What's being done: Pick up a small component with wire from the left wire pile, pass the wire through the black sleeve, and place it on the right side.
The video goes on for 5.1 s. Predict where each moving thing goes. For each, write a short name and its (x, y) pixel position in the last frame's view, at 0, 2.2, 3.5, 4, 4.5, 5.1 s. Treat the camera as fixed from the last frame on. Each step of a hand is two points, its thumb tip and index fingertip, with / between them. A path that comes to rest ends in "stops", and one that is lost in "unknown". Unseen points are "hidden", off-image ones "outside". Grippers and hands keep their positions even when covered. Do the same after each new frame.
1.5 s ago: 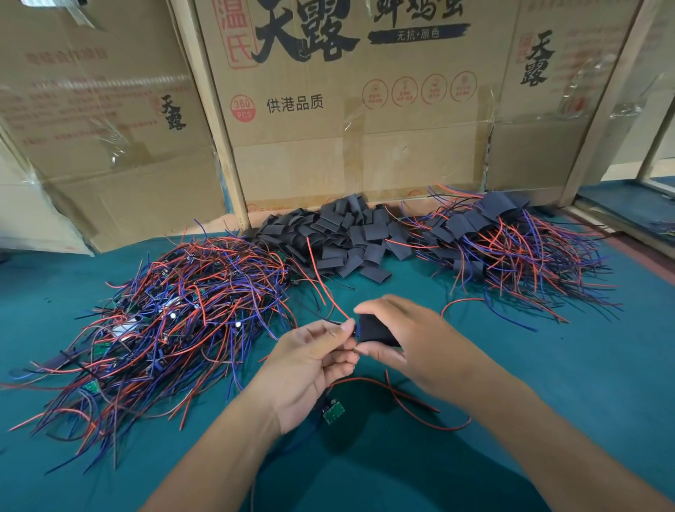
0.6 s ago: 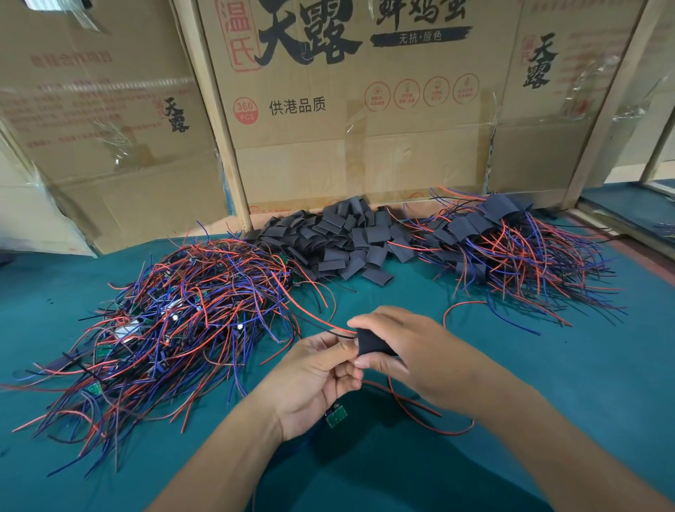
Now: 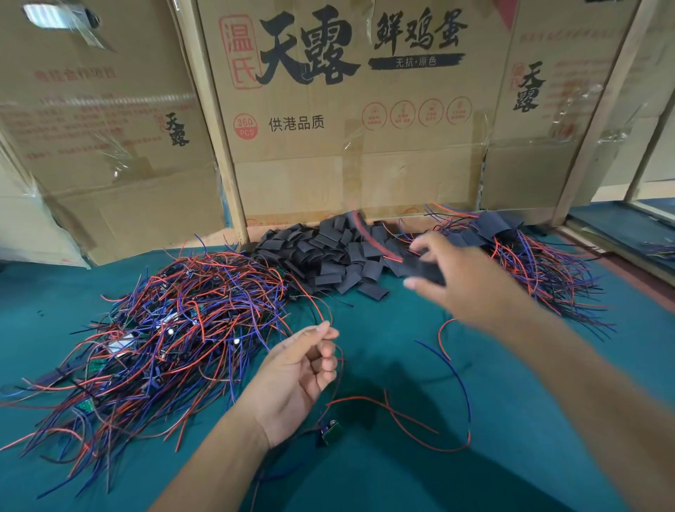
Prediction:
small circuit board with wires: hidden (188, 277) (335, 316) (325, 316) (325, 320) (280, 304)
left hand: (332, 328)/(339, 335) (301, 330)/(300, 336) (334, 330)/(329, 324) (318, 315)/(320, 328) (324, 323)/(313, 323) (272, 301)/(262, 310)
right hand: (405, 282)/(413, 251) (180, 274)/(187, 282) (341, 328)/(331, 305) (339, 330)/(335, 330) (338, 330)/(338, 340) (363, 338)/(367, 347)

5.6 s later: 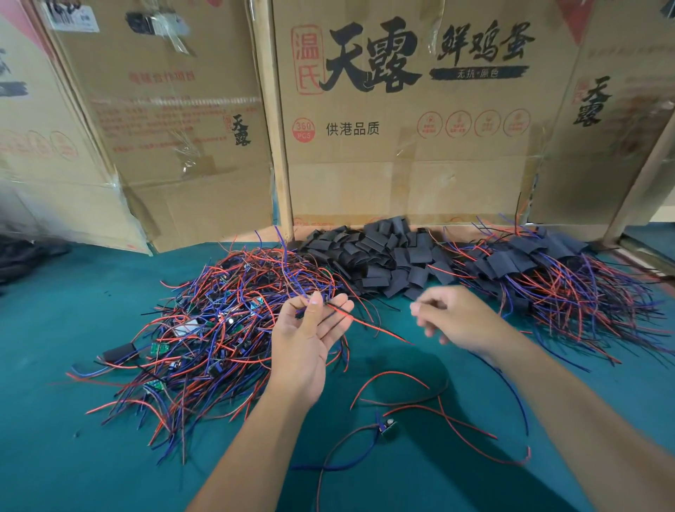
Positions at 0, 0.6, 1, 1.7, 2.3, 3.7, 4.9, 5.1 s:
small circuit board with wires: (320, 302) (327, 303) (343, 295) (317, 285) (299, 284) (406, 337) (399, 352) (397, 356)
black sleeve: hidden (345, 259) (394, 311) (441, 317) (430, 330) (426, 342) (419, 354) (416, 359)
left hand: (317, 294)/(315, 303) (321, 299)/(317, 305) (334, 294)/(340, 296) (309, 283)/(319, 277) (290, 281)/(298, 275) (402, 343)/(394, 341) (404, 351)/(392, 362) (401, 355)/(390, 363)
right hand: (414, 306)/(415, 319) (349, 258)/(359, 265) (395, 308)/(398, 319) (427, 335)/(430, 319) (427, 347)/(421, 322) (426, 361)/(425, 334) (414, 369)/(409, 340) (411, 370)/(404, 340)

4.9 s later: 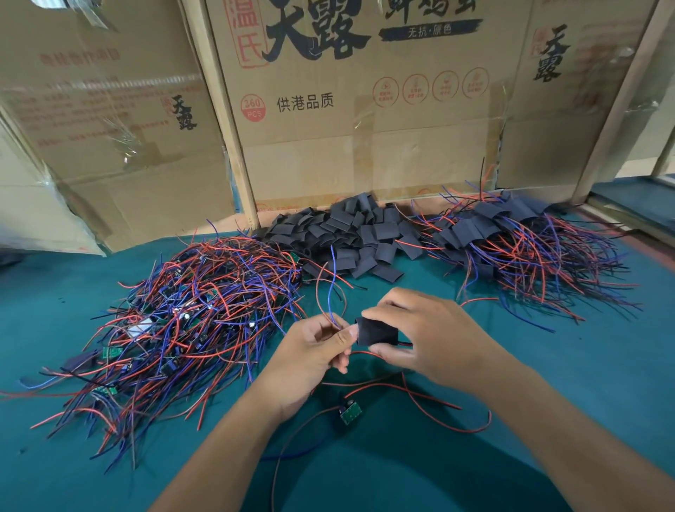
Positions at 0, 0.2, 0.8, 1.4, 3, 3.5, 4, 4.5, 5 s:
small circuit board with wires: (356, 331) (354, 335) (352, 345) (353, 345) hidden hidden hidden hidden hidden
small circuit board with wires: hidden hidden hidden hidden hidden (168, 369) (208, 254) (348, 301) (352, 306)
left hand: (361, 329)/(351, 342) (357, 334)/(349, 343) (361, 341)/(339, 349) (368, 349)/(364, 346) unknown
right hand: (372, 346)/(366, 318) (368, 348)/(361, 318) (369, 356)/(357, 333) (368, 343)/(372, 343) (168, 325)/(178, 332) (159, 377)/(170, 357) (190, 267)/(210, 266) (359, 312)/(348, 309) (359, 313)/(363, 326)

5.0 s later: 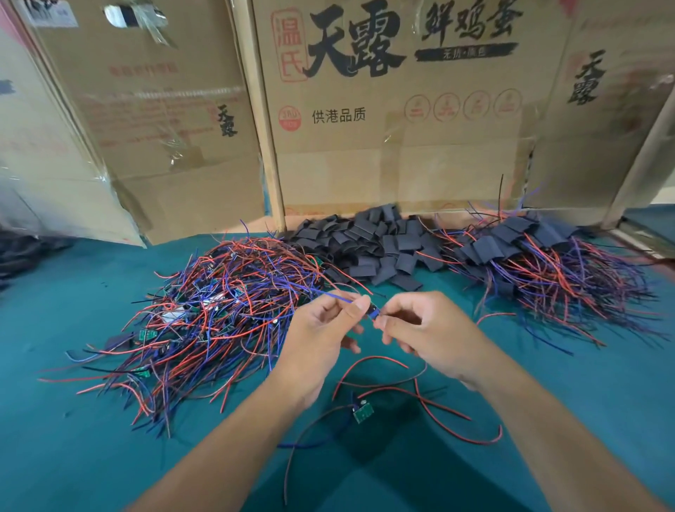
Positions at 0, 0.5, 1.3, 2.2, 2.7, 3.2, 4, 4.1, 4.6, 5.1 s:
small circuit board with wires: (372, 311) (330, 307) (299, 293) (292, 284) (292, 287) (318, 300) (366, 323) (367, 324) (362, 324) (361, 332)
black sleeve: hidden hidden (362, 259) (411, 302) (417, 308) (405, 324) (391, 331) stops
left hand: (368, 303)/(370, 310) (325, 297)/(328, 303) (289, 287)/(298, 297) (282, 281)/(288, 290) (281, 284)/(287, 290) (311, 295)/(315, 300) (359, 324)/(358, 327) (360, 325)/(358, 328) (360, 326)/(354, 333) (361, 331)/(355, 340)
right hand: (378, 319)/(381, 331) (390, 322)/(399, 335) (365, 252)/(375, 264) (401, 319)/(403, 293) (414, 324)/(405, 295) (397, 339)/(395, 310) (382, 350)/(381, 320) (383, 350)/(382, 319) (381, 342)/(382, 313) (380, 344)/(379, 313)

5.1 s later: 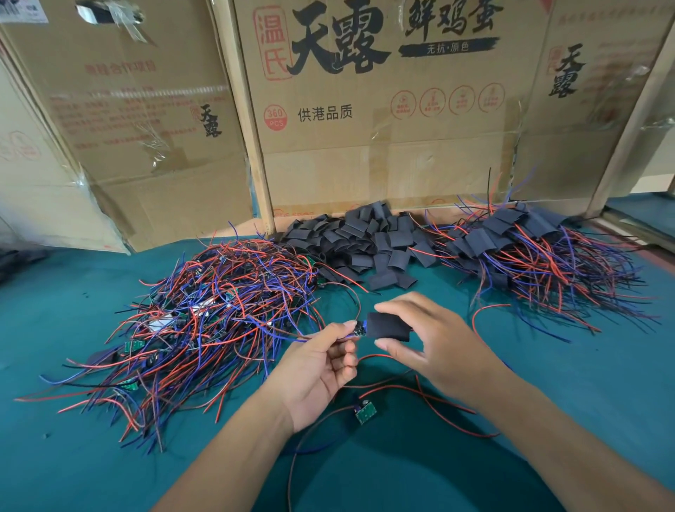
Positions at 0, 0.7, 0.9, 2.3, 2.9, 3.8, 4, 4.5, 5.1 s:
small circuit board with wires: (360, 328) (363, 330) (364, 333) (414, 262) hidden hidden hidden hidden hidden
black sleeve: (387, 326) (384, 329) (384, 332) (434, 264) (521, 205) hidden hidden hidden hidden
left hand: (360, 327)/(354, 338) (362, 330)/(363, 333) (364, 335)/(361, 338) (354, 320)/(362, 325) (340, 315)/(353, 318) (269, 292)/(275, 298) (291, 288)/(291, 297) (320, 273)/(321, 262) (328, 258)/(317, 259)
right hand: (380, 340)/(376, 309) (376, 342)/(373, 309) (375, 344)/(370, 315) (430, 263)/(434, 275) (523, 199)/(539, 200) (372, 337)/(370, 328) (369, 336)/(367, 328) (372, 335)/(370, 330) (372, 331)/(369, 328)

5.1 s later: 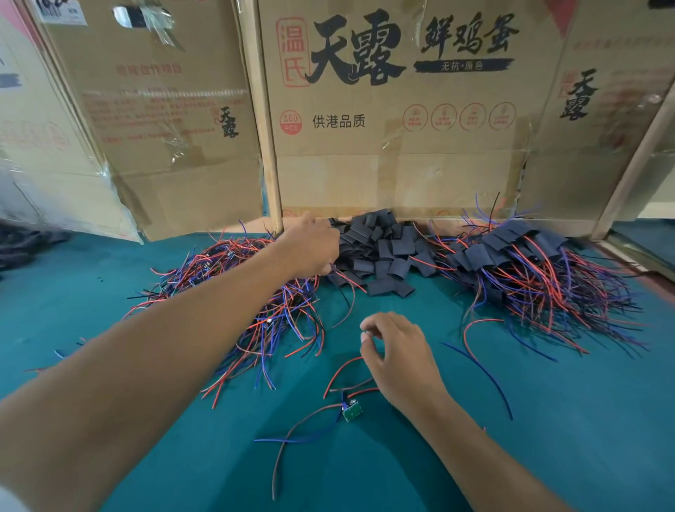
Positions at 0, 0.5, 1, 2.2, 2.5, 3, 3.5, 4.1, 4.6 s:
small circuit board with wires: (331, 268) (359, 277) (348, 304) (299, 289) (299, 290) (296, 285) (284, 280) (267, 276) (285, 279)
black sleeve: hidden hidden hidden hidden hidden (403, 272) (392, 325) (370, 332) (359, 344)
left hand: (330, 262)/(320, 262) (345, 277)/(350, 281) (344, 313)/(342, 314) (301, 286)/(311, 290) (301, 288)/(311, 294) (298, 283)/(310, 287) (284, 277)/(292, 277) (267, 271)/(277, 276) (284, 278)/(293, 283)
right hand: (365, 335)/(363, 332) (368, 316)/(368, 301) (372, 314)/(368, 320) (419, 273)/(413, 284) (387, 258)/(410, 265) (398, 277)/(398, 278) (380, 329)/(366, 319) (356, 347)/(354, 314) (341, 354)/(350, 324)

